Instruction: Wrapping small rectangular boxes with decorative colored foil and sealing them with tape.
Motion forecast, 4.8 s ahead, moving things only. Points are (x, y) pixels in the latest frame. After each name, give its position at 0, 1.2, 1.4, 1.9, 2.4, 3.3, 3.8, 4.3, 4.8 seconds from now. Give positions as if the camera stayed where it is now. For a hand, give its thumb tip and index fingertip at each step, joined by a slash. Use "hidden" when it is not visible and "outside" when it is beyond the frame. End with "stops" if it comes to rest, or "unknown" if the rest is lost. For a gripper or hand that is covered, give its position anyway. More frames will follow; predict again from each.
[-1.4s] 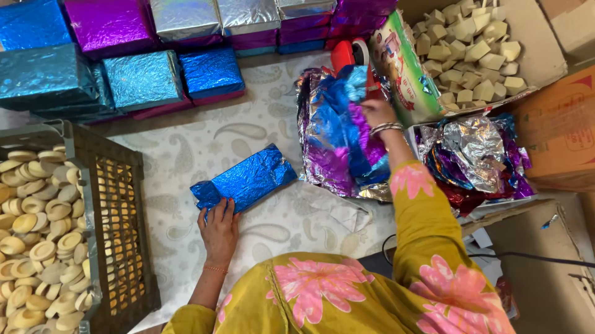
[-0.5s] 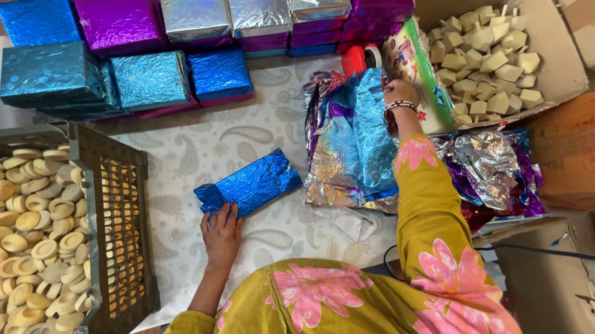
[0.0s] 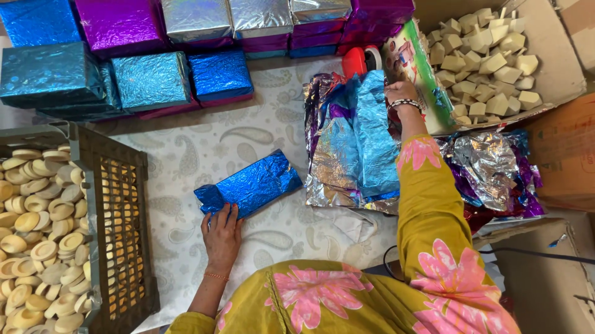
right hand: (384, 91)/(385, 90) (386, 103)/(388, 101) (390, 105)/(389, 101) (392, 105)/(389, 99) (396, 108)/(396, 106) (243, 198)/(246, 196) (242, 200)/(252, 198) (246, 205)/(260, 206) (311, 210)/(310, 206)

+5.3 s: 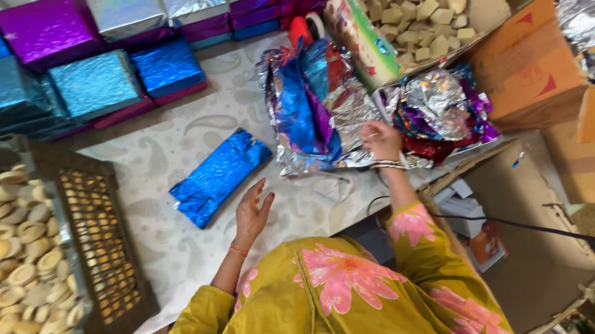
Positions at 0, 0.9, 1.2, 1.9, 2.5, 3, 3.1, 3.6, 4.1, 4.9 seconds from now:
stack of large colored foil sheets: (318, 109) (318, 109) (318, 109) (321, 116) (324, 109) (323, 101) (322, 100) (322, 88) (322, 106) (312, 104)
left hand: (272, 196)/(263, 178) (307, 162)/(295, 146) (310, 162)/(299, 146) (297, 150)/(270, 148) (304, 139)/(294, 152) (316, 110)/(312, 115) (317, 111)/(314, 114) (282, 120)/(288, 131) (302, 135)/(301, 137) (303, 125)/(302, 124)
right hand: (367, 130)/(364, 125) (459, 89)/(471, 76) (402, 120)/(412, 108) (384, 105)/(389, 88) (324, 171)/(318, 133) (327, 159)/(327, 113) (321, 159)/(330, 114) (346, 131)/(331, 102) (323, 161)/(308, 134) (320, 69)/(332, 57)

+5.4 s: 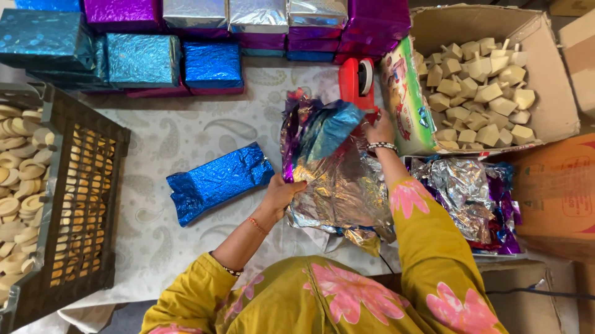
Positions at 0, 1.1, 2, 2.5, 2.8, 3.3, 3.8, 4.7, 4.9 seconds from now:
stack of large colored foil sheets: (337, 167) (301, 220) (421, 254) (453, 228) (454, 224) (469, 228) (461, 226) (463, 233) (463, 233)
left hand: (305, 183)/(305, 181) (262, 233)/(266, 224) (362, 259)/(358, 253) (412, 230)/(409, 225) (409, 236)/(408, 227) (443, 262)/(478, 263) (447, 243)/(461, 212) (445, 241)/(455, 212) (446, 241)/(452, 212)
right hand: (361, 119)/(379, 110) (366, 238)/(366, 231) (474, 274)/(453, 257) (518, 246)/(492, 232) (496, 237)/(493, 233) (489, 238)/(506, 228) (487, 238)/(506, 228) outside outside

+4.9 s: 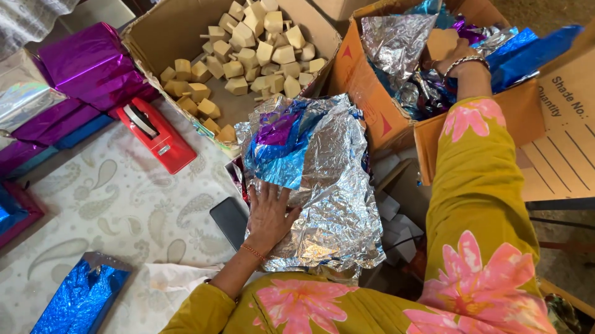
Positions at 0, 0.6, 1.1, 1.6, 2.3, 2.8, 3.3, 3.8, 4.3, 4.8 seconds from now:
box partly wrapped in blue foil: (82, 301) (82, 301) (82, 301) (82, 301) (82, 301) (100, 300) (106, 291) (110, 292) (115, 295) (127, 291)
brown rectangular block: (443, 46) (476, 35) (333, 143) (321, 135) (323, 143) stops
left hand: (299, 210)/(287, 181) (299, 210)/(288, 180) (300, 210)/(284, 175) (291, 220)/(278, 188) (165, 310)/(152, 292) outside outside outside outside outside
right hand: (426, 66)/(465, 42) (486, 42)/(494, 24) (340, 173)/(350, 142) (322, 162)/(330, 134) (173, 324)/(158, 286) (119, 311)/(110, 287) (116, 309)/(81, 307) (103, 326)/(75, 320) outside (118, 320)/(104, 309)

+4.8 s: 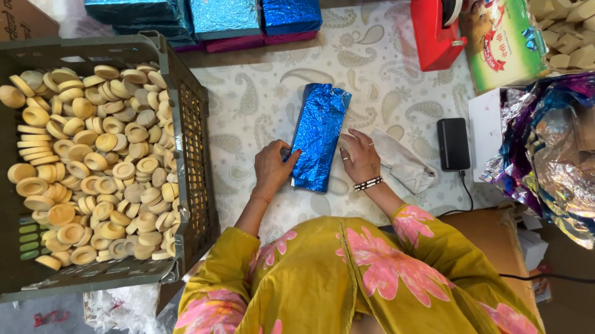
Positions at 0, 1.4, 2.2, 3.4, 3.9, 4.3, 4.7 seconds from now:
box partly wrapped in blue foil: (319, 137) (330, 106) (334, 136) (338, 134) (333, 135) (332, 136) (338, 136)
left hand: (299, 152)/(287, 149) (317, 136)/(305, 104) (315, 145)/(311, 121) (325, 125)/(327, 120) (300, 124)/(296, 105) (311, 147)/(307, 118) (325, 133)/(326, 125)
right hand: (343, 151)/(343, 136) (350, 130)/(352, 101) (347, 147)/(347, 121) (344, 148)/(352, 117) (344, 148)/(354, 121) (344, 150)/(360, 127) (344, 149)/(359, 127)

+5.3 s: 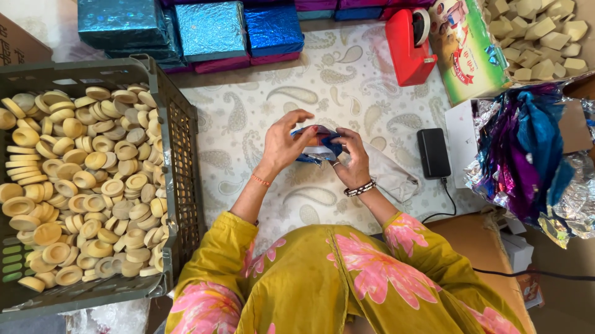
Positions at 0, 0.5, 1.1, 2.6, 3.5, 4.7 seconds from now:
left hand: (312, 130)/(310, 118) (310, 162)/(288, 126) (316, 147)/(297, 119) (317, 137)/(290, 118) (317, 136)/(292, 114) (300, 142)/(292, 139)
right hand: (331, 158)/(333, 140) (330, 155)/(334, 135) (334, 151)/(347, 134) (330, 141)/(344, 127) (330, 160)/(322, 153) (326, 158)/(312, 134)

